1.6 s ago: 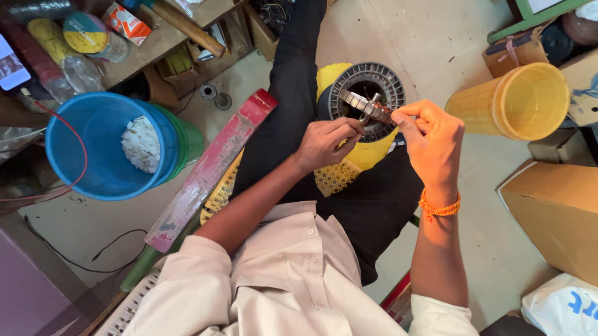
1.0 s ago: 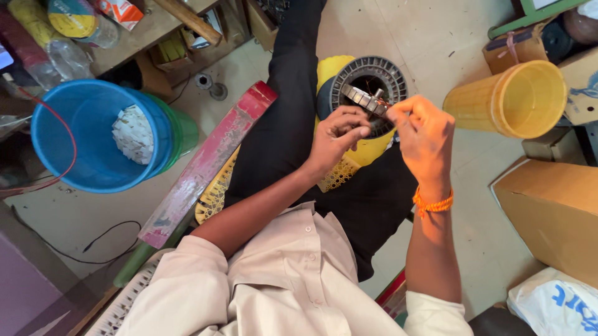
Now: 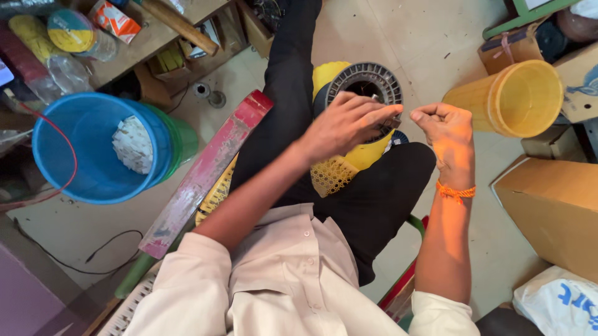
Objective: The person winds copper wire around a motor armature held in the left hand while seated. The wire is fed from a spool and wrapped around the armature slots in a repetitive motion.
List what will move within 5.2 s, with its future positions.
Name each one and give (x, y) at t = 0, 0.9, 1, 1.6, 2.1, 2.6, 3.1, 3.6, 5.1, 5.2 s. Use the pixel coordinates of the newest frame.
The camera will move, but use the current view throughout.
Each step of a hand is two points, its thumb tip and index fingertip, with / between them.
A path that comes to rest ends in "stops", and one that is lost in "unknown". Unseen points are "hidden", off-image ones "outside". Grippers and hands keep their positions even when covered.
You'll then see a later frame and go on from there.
round slotted metal motor armature: (376, 115) (372, 117) (369, 110) (361, 105) (364, 108) (373, 115) (367, 114) (363, 111) stops
thin copper wire: (408, 115) (367, 141) (366, 148) (372, 106) (376, 102) (403, 112) (380, 127) (364, 131) (382, 105) (382, 108)
left hand: (374, 132)/(393, 106) (357, 138)/(375, 132) (352, 139)/(363, 133) (361, 129)/(354, 130) (359, 123)/(355, 122) (369, 132)/(389, 106) (363, 129)/(396, 95) (339, 128)/(367, 128) (352, 123)/(348, 116) (352, 127)/(355, 113)
right hand: (412, 115)/(414, 114) (368, 143)/(370, 144) (370, 151)/(372, 152) (379, 104)/(381, 105) (383, 99)/(384, 101) (408, 112)/(411, 113) (384, 132)/(384, 132) (360, 138)/(363, 139) (386, 103)/(387, 101) (387, 106)/(388, 104)

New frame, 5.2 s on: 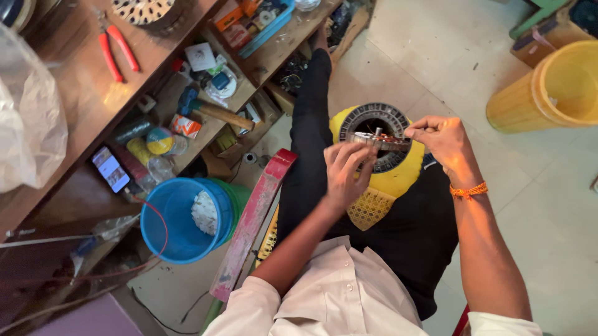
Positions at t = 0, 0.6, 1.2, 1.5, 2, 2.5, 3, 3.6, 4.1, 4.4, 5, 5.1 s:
thin copper wire: (404, 134) (394, 149) (389, 164) (389, 172) (378, 136) (407, 130) (406, 148) (389, 168) (387, 149) (387, 132) (418, 130) (420, 135)
left hand: (374, 158)/(371, 146) (378, 157)/(385, 137) (371, 157)/(393, 146) (375, 167)/(384, 164) (376, 158)/(375, 159) (384, 150)/(376, 154) (383, 156)/(391, 125) (379, 162)/(394, 156) (382, 163)/(378, 160) (382, 156)/(381, 158) (390, 154)/(397, 128) (391, 153)/(403, 120)
right hand: (407, 132)/(408, 130) (400, 153)/(399, 149) (391, 167)/(392, 169) (395, 176)/(396, 176) (384, 134)/(387, 133) (411, 128)/(412, 126) (413, 153)/(411, 150) (389, 174)/(389, 173) (390, 147)/(394, 146) (393, 130)/(395, 130) (424, 129)/(426, 130) (424, 134)/(427, 135)

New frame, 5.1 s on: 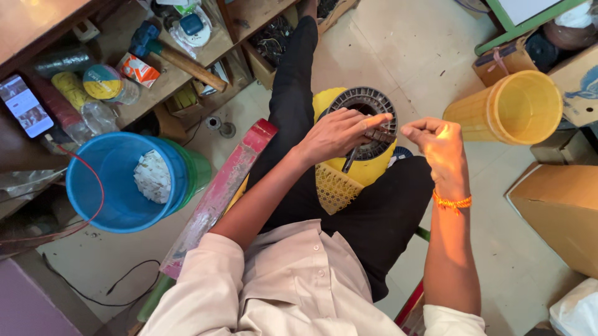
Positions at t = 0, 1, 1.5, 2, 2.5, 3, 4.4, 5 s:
round slotted metal motor armature: (371, 133) (364, 128) (357, 125) (367, 128) (368, 134) stops
thin copper wire: (399, 130) (369, 174) (367, 129) (388, 121) (389, 140) (367, 160) (395, 124) (370, 150)
left hand: (370, 143)/(390, 113) (362, 157)/(367, 154) (359, 146)/(356, 146) (364, 141)/(359, 138) (371, 146)/(390, 109) (359, 152)/(376, 149) (369, 147)/(384, 120) (360, 144)/(381, 129)
right hand: (403, 130)/(405, 131) (373, 177)/(375, 173) (374, 128)/(376, 128) (390, 120)/(392, 120) (395, 141)/(394, 139) (369, 163)/(370, 162) (398, 124)/(399, 126) (368, 154)/(369, 151)

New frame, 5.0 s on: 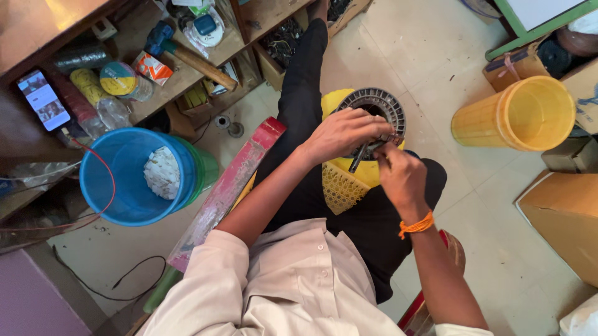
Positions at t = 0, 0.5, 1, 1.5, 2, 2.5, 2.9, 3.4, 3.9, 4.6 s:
round slotted metal motor armature: (376, 136) (370, 128) (367, 125) (371, 128) (378, 132) (374, 135) (374, 136) (367, 127) (375, 128) (373, 133)
thin copper wire: (378, 150) (383, 171) (375, 120) (385, 114) (407, 124) (387, 145) (375, 159) (374, 132) (395, 118) (381, 152)
left hand: (369, 144)/(391, 129) (365, 159)/(368, 154) (363, 139)/(364, 143) (367, 146)/(366, 146) (375, 147)/(383, 127) (374, 144)/(389, 129) (366, 153)/(382, 149) (365, 148)/(362, 147) (368, 138)/(363, 138) (374, 143)/(389, 122)
right hand: (376, 154)/(378, 152) (385, 171)/(389, 168) (383, 118)/(383, 120) (389, 112)/(390, 112) (409, 122)/(409, 120) (391, 146)/(390, 144) (377, 160)/(380, 157) (381, 130)/(386, 132) (396, 116)/(397, 117) (385, 152)/(387, 149)

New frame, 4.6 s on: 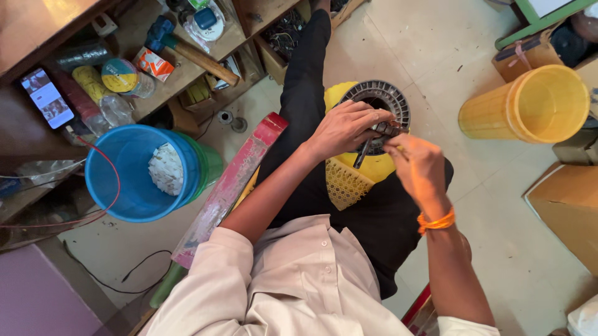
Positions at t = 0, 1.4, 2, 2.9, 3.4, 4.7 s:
thin copper wire: (385, 146) (397, 110) (401, 137) (384, 143) (392, 166) (417, 127)
left hand: (378, 137)/(393, 115) (379, 130)/(375, 131) (381, 140)/(401, 113) (377, 136)/(397, 125) (366, 150)/(372, 144) (383, 138)/(404, 106)
right hand: (389, 146)/(392, 142) (404, 108)/(407, 106) (410, 140)/(408, 137) (387, 145)/(385, 142) (396, 167)/(396, 163) (424, 130)/(424, 128)

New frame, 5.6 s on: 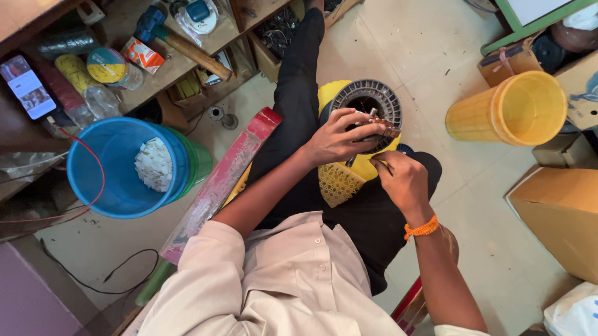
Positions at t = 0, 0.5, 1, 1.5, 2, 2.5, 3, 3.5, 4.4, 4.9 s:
thin copper wire: (371, 158) (371, 117) (396, 114) (391, 134) (368, 154) (375, 124) (381, 112) (402, 118) (376, 142) (381, 144)
left hand: (365, 146)/(376, 143) (364, 137)/(363, 134) (369, 133)/(364, 131) (370, 139)/(393, 103) (364, 146)/(379, 139) (365, 139)/(362, 138) (367, 135)/(366, 136) (373, 138)/(374, 124) (369, 134)/(391, 125) (368, 147)/(362, 143)
right hand: (374, 160)/(377, 157) (379, 116)/(383, 116) (398, 112)/(400, 112) (394, 137)/(396, 136) (369, 160)/(370, 158) (381, 123)/(385, 121) (385, 110)/(385, 111) (404, 115)/(409, 114) (375, 143)/(376, 141) (389, 144)/(392, 142)

